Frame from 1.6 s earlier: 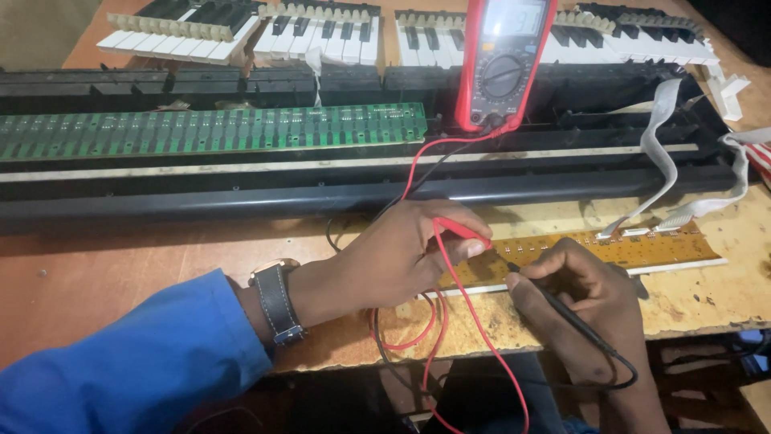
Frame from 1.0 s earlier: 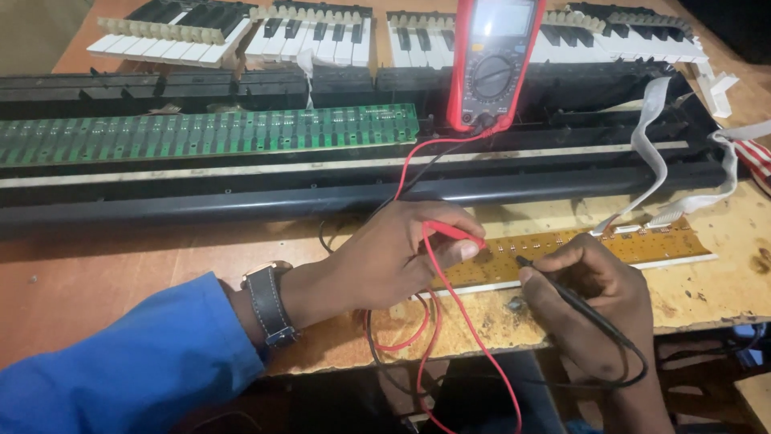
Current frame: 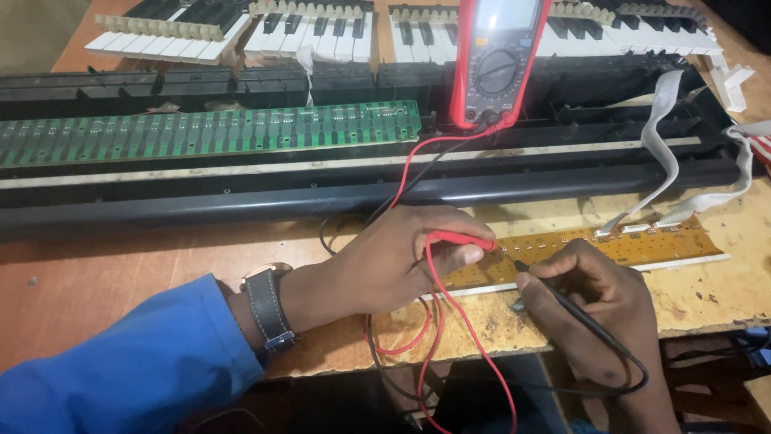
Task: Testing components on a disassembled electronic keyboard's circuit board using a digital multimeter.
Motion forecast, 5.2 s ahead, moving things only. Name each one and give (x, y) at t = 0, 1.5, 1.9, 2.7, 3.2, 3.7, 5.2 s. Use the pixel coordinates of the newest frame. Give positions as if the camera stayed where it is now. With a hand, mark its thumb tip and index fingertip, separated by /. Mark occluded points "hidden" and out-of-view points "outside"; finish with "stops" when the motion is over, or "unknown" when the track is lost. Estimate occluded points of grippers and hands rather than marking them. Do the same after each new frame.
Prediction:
red multimeter probe: (463, 239) (464, 242) (464, 240) (466, 243) (475, 243) (503, 215) (491, 215)
black multimeter probe: (569, 305) (568, 307) (572, 304) (569, 305) (574, 306) (574, 311) (584, 311)
left hand: (479, 252)/(498, 244) (473, 254)/(497, 246) (480, 252)/(498, 247) (476, 255)/(498, 245) (488, 257)/(511, 241) (538, 227)/(537, 236) (524, 226)/(511, 250)

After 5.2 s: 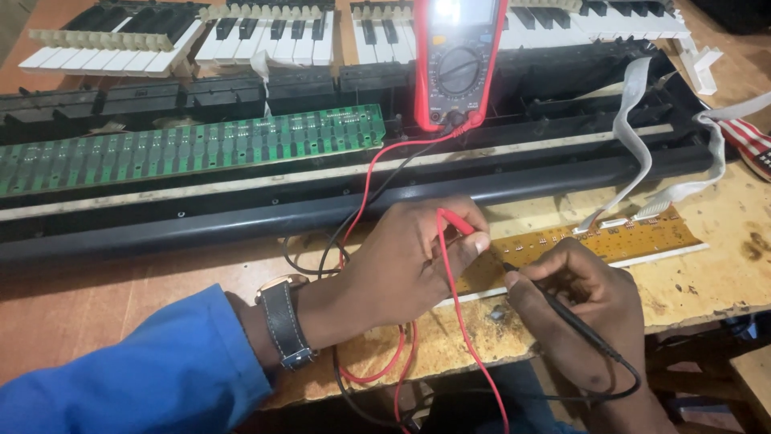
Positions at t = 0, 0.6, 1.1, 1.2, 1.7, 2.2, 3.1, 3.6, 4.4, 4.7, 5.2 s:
black multimeter probe: (563, 312) (562, 313) (566, 312) (567, 312) (564, 312) (563, 312) (574, 306) (589, 291) (585, 303) stops
left hand: (490, 234)/(483, 256) (491, 236)/(486, 254) (491, 236)/(492, 248) (492, 237)/(492, 248) (493, 236)/(489, 249) (493, 241)/(494, 248) (494, 239)/(494, 251) (493, 239)/(494, 252) (501, 245)/(504, 247) stops
right hand: (509, 277)/(521, 294) (510, 276)/(524, 296) (515, 276)/(527, 291) (519, 273)/(530, 290) (514, 275)/(526, 290) (511, 278)/(524, 295) (522, 273)/(531, 280) (537, 265)/(550, 265) (527, 271)/(545, 285) (526, 272)/(542, 284) (525, 274)/(539, 286)

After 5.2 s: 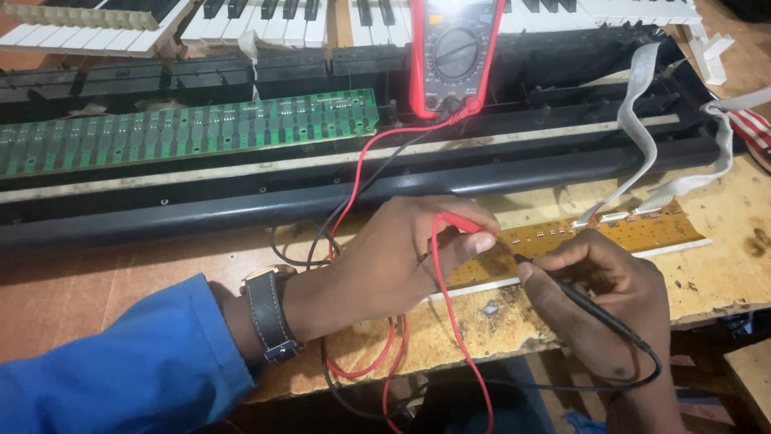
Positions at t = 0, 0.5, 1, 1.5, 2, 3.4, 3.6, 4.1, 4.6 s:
left hand: (494, 237)/(503, 238) (496, 239)/(505, 241) (493, 238)/(504, 240) (494, 238)/(503, 234) (494, 239)/(504, 239) (494, 248)/(505, 242) (493, 247)/(509, 234) (494, 252)/(509, 234) (489, 254)/(505, 236)
right hand: (522, 268)/(535, 280) (519, 273)/(532, 286) (518, 273)/(533, 287) (526, 268)/(538, 280) (523, 266)/(536, 281) (539, 263)/(555, 279) (542, 262)/(556, 276) (537, 261)/(550, 278) (534, 261)/(549, 278)

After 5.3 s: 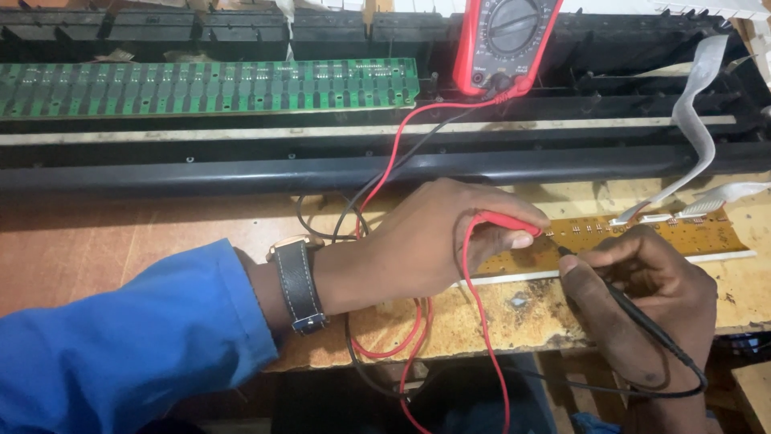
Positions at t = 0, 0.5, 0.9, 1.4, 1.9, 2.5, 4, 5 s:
right hand: (562, 255)/(579, 274) (563, 257)/(579, 277) (575, 259)/(586, 253) (571, 257)/(585, 270) (566, 258)/(581, 271) stops

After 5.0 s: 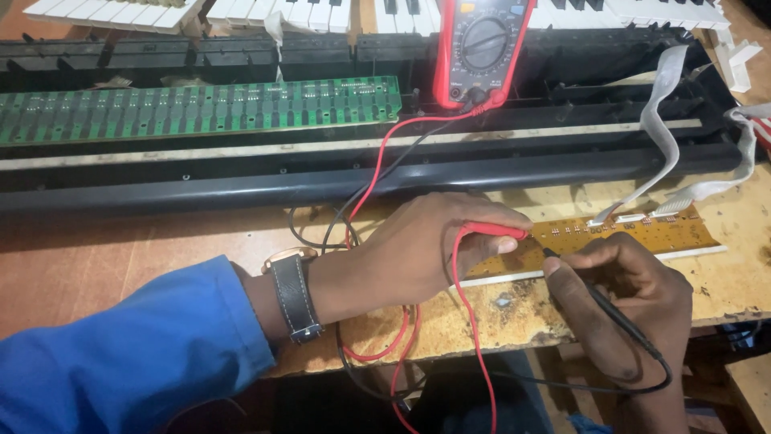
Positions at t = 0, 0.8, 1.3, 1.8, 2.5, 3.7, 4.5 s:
red multimeter probe: (496, 230) (496, 231) (573, 190) (539, 196) (539, 203) (544, 206) (540, 200)
black multimeter probe: (602, 303) (628, 292) (644, 287) (626, 291) stops
left hand: (508, 239)/(525, 231) (510, 243)/(529, 231) (612, 203)/(600, 203) (576, 203)/(555, 219) (570, 210)/(551, 222) (575, 210)/(555, 240) (572, 210)/(559, 225)
right hand: (548, 259)/(559, 273) (570, 248)/(581, 258) (598, 242)/(584, 238) (573, 259)/(575, 253) stops

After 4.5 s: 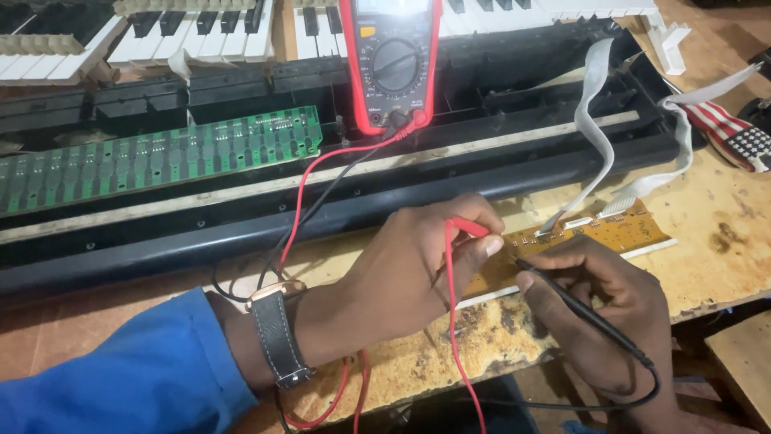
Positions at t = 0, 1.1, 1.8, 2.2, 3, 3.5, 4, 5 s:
left hand: (500, 239)/(495, 250) (503, 242)/(499, 258) (504, 248)/(490, 265) (504, 248)/(489, 266) (505, 243)/(493, 265) (502, 241)/(493, 262) (505, 243)/(504, 249) (506, 241)/(498, 257)

